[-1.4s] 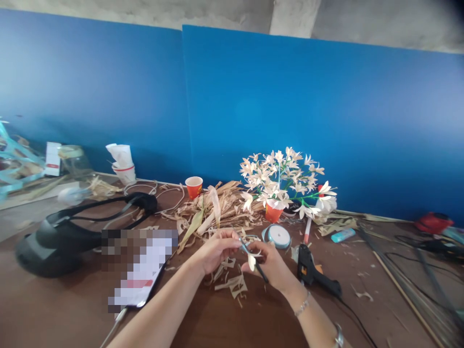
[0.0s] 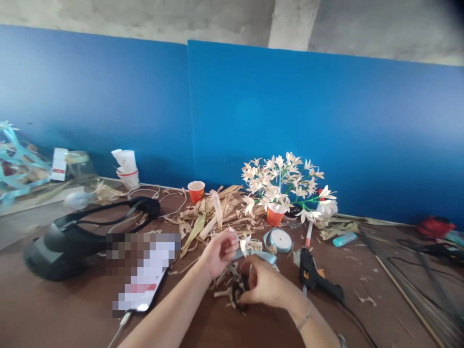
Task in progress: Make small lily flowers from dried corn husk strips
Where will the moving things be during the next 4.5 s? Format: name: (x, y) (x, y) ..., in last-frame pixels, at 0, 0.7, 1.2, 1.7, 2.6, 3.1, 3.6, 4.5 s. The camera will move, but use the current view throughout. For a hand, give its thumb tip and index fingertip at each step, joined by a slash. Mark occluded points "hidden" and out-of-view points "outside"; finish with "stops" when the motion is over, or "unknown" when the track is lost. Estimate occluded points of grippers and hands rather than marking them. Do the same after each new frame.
small corn husk lily with blue stem: (244, 245) (267, 236) (260, 244) (254, 242) (253, 246) (254, 250) (250, 240) (259, 242)
left hand: (235, 235)/(231, 237) (252, 247)/(249, 243) (249, 252)/(251, 257) (249, 245)/(249, 248) (249, 247)/(249, 251) (252, 250)/(253, 255) (248, 246)/(248, 252) (252, 251)/(254, 255)
right hand: (244, 298)/(242, 275) (261, 241)/(260, 243) (253, 248)/(258, 253) (263, 245)/(260, 253) (265, 243)/(262, 245) (263, 243)/(261, 251) (257, 246)/(253, 245) (255, 247)/(258, 253)

